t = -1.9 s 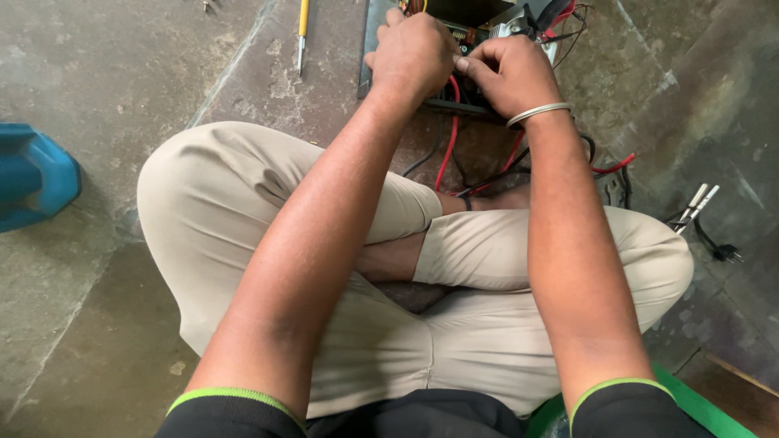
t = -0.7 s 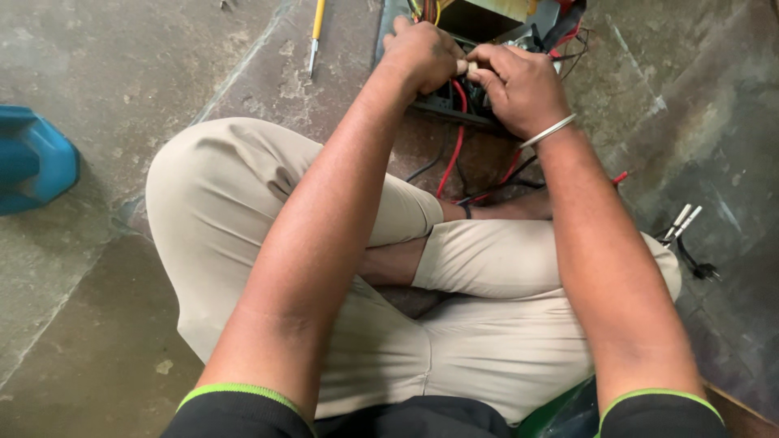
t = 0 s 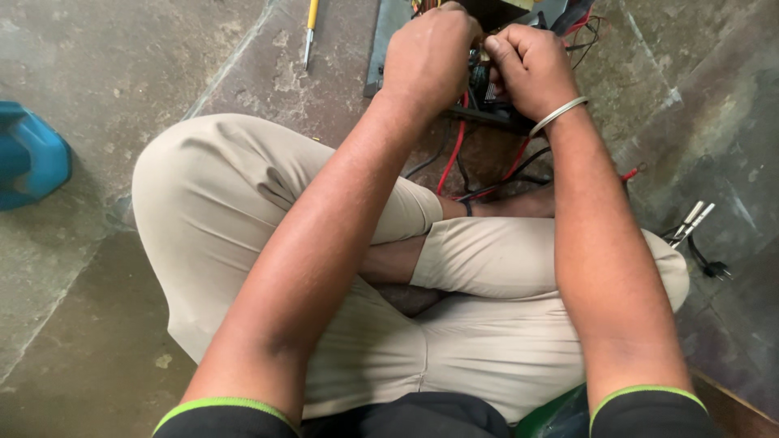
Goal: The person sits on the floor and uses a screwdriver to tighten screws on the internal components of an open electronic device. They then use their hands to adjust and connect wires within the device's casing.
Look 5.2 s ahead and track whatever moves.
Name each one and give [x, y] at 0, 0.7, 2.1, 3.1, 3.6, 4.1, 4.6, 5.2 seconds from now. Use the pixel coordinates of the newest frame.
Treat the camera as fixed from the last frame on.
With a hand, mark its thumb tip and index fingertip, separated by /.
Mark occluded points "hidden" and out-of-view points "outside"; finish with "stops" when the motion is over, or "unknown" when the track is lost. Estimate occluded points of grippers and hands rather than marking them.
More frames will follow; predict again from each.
small cream wire connector: [480, 45] [480, 55] [481, 65] [480, 62] [480, 59] [479, 59] [482, 67] [476, 80]
left hand: [468, 40]/[474, 35] [466, 59]/[465, 52] [465, 68]/[459, 78] [464, 62]/[459, 74] [470, 62]/[464, 74] [467, 64]/[462, 75] [467, 75]/[468, 70] [464, 86]/[466, 71]
right hand: [489, 40]/[489, 59] [483, 63]/[488, 61] [498, 84]/[492, 58] [489, 69]/[485, 47] [487, 69]/[487, 48] [484, 73]/[485, 49] stops

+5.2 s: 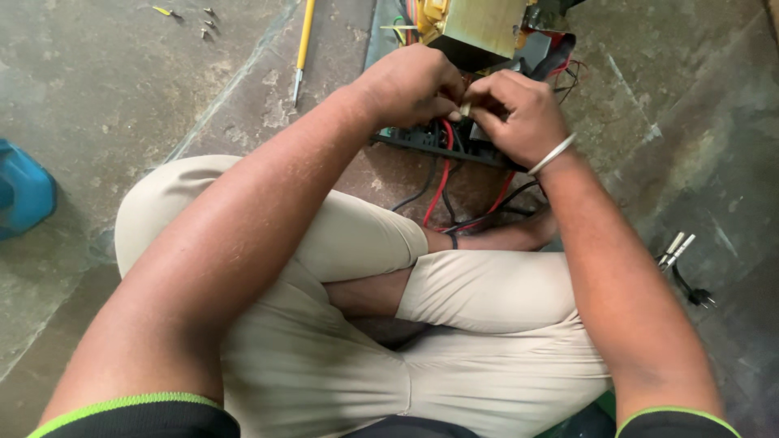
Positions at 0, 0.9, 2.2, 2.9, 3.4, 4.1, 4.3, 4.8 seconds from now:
left hand: [454, 114]/[455, 100] [451, 107]/[451, 95] [455, 98]/[449, 92] [445, 101]/[453, 97] [445, 102]/[454, 96] [453, 92]/[455, 97] stops
right hand: [473, 107]/[474, 92] [475, 107]/[474, 96] [472, 107]/[476, 89] [475, 96]/[472, 84] [474, 96]/[471, 83] [483, 98]/[474, 92] [485, 97]/[475, 92] [480, 98]/[478, 108]

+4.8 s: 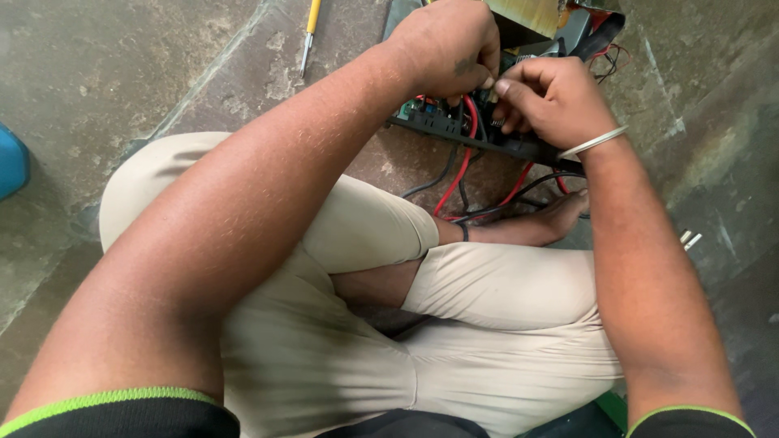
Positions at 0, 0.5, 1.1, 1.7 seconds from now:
right hand: [505, 86]/[500, 96] [502, 106]/[511, 85] [489, 103]/[506, 88] [491, 103]/[506, 90]

